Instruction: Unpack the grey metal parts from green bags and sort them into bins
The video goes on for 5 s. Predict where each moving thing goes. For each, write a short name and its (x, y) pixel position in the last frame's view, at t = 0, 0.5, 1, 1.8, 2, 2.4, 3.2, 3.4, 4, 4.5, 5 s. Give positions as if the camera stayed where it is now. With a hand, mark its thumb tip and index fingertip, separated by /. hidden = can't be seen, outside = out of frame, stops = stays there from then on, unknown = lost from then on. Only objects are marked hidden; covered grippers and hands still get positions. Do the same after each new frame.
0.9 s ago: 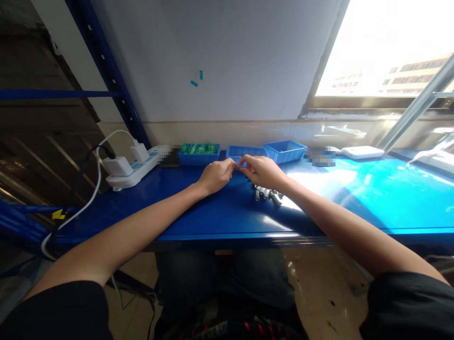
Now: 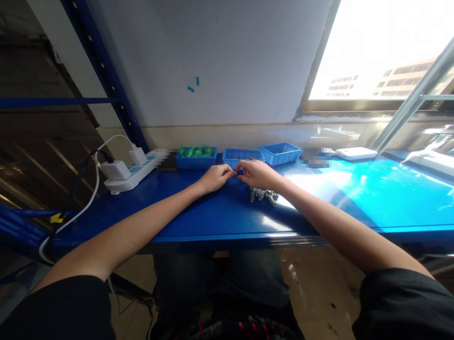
left hand: (238, 172)/(233, 178) (236, 172)/(238, 167) (238, 169)/(236, 169) (240, 182)/(243, 179) (239, 181)/(241, 180) (236, 169)/(238, 167) (237, 169)/(235, 163) (236, 169)/(236, 163) (238, 167)/(234, 164) (238, 169)/(237, 162) (238, 164)/(235, 166)
right hand: (239, 177)/(236, 173) (241, 166)/(241, 172) (240, 166)/(240, 166) (274, 148)/(276, 144) (256, 155)/(254, 155) (242, 165)/(240, 169) (237, 164)/(241, 175) (238, 165)/(241, 175) (239, 169)/(237, 164) (240, 164)/(239, 168) (238, 170)/(237, 163)

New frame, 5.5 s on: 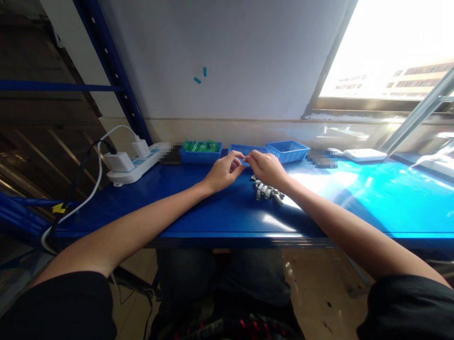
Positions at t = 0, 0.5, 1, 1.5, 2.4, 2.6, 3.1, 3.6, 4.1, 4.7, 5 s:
pile of grey metal parts: (268, 191) (268, 191) (268, 191) (276, 186) (224, 187) stops
left hand: (246, 166)/(244, 160) (246, 158)/(243, 166) (266, 205)/(270, 178) (304, 200)/(298, 184) (243, 166)/(245, 168) (239, 167)/(242, 166) (223, 158)/(226, 149) (231, 161)/(225, 159) (231, 160)/(226, 157) (229, 161)/(229, 158) (226, 160)/(229, 156)
right hand: (247, 159)/(247, 164) (245, 164)/(241, 160) (288, 142)/(293, 142) (274, 149)/(275, 154) (278, 191)/(275, 191) (254, 177)/(251, 179) (277, 143)/(276, 142) (267, 144)/(268, 144) (264, 147)/(265, 146) (265, 151)/(264, 150) (264, 151)/(264, 151)

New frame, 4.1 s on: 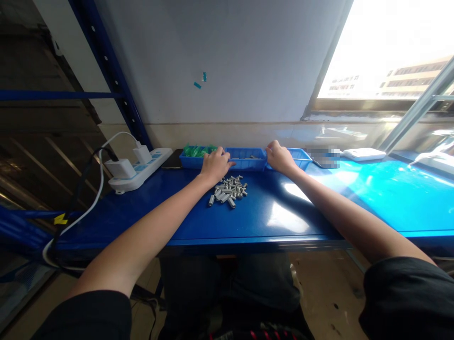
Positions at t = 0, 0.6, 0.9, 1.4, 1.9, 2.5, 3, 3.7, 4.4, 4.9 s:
left hand: (234, 162)/(229, 160) (232, 164)/(231, 161) (229, 163)/(231, 159) (229, 164)/(231, 159) (229, 165)/(230, 162) (228, 164)/(230, 163) (227, 164)/(230, 162) (227, 164)/(230, 162) (247, 163)/(246, 153) (248, 155)/(245, 162)
right hand: (266, 149)/(267, 147) (267, 153)/(266, 152) (266, 153)/(266, 152) (267, 153)/(266, 153) (269, 148)/(267, 149) (268, 150)/(267, 150) (259, 152)/(257, 154) (253, 155)/(250, 155) (246, 151)/(246, 159) (247, 162)/(244, 156)

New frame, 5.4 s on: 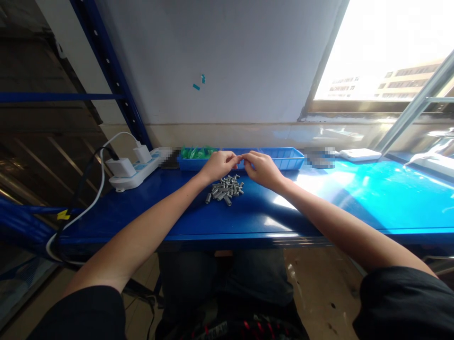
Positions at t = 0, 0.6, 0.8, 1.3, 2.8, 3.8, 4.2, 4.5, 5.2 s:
small grey metal part: hidden hidden hidden (236, 161) (248, 151) hidden hidden hidden hidden
small grey metal part: hidden hidden hidden hidden hidden hidden hidden (230, 171) (238, 162)
left hand: (244, 156)/(238, 167) (218, 178)/(225, 176) (219, 179)/(222, 179) (242, 161)/(234, 167) (230, 159)/(231, 160) (219, 179)/(225, 176) (221, 182)/(223, 180) (227, 177)/(231, 173) (241, 165)/(240, 163)
right hand: (246, 162)/(239, 162) (274, 147)/(277, 144) (268, 149)/(269, 145) (237, 167)/(238, 165) (251, 153)/(250, 154) (248, 161)/(248, 157) (239, 175)/(238, 171) (238, 176)/(235, 171) (241, 166)/(236, 163)

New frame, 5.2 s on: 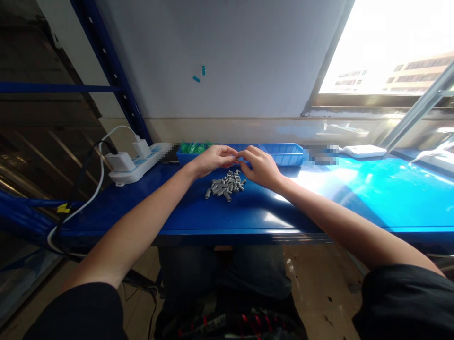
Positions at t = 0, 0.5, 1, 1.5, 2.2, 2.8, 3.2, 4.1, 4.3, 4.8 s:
small grey metal part: hidden hidden hidden hidden hidden hidden (227, 168) (233, 158) (238, 159) (239, 157)
left hand: (241, 160)/(240, 158) (239, 163)/(238, 158) (239, 157)/(237, 160) (240, 159)/(239, 158) (228, 175)/(226, 175) (226, 177)/(226, 177) (225, 171)/(226, 172) (234, 162)/(231, 160) (243, 159)/(236, 158) (239, 160)/(239, 157)
right hand: (241, 162)/(236, 159) (242, 161)/(238, 160) (240, 162)/(238, 158) (242, 156)/(242, 160) (274, 142)/(277, 135) (236, 172)/(235, 166) (235, 173)/(233, 168) (235, 171)/(236, 166) (239, 164)/(238, 163) (241, 159)/(239, 163)

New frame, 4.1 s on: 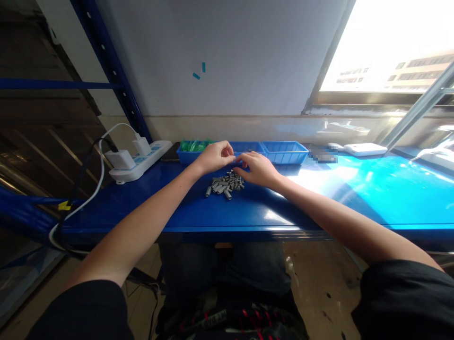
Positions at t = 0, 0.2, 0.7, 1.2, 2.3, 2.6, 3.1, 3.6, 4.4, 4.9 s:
small grey metal part: (233, 156) (238, 156) (240, 155) (240, 154) (241, 154) (278, 132) hidden hidden hidden hidden
left hand: (235, 159)/(232, 157) (244, 156)/(237, 156) (240, 158)/(239, 154) (238, 156)/(239, 155) (237, 156)/(237, 163) (231, 170)/(230, 170) (224, 172)/(229, 170) (237, 162)/(235, 155) (239, 159)/(239, 159) (239, 153)/(239, 160)
right hand: (235, 169)/(236, 164) (240, 161)/(239, 161) (242, 157)/(240, 161) (244, 157)/(241, 156) (244, 152)/(245, 156) (278, 134)/(278, 131) (246, 154)/(241, 153) (241, 160)/(244, 166) (242, 158)/(242, 162) (242, 156)/(242, 157)

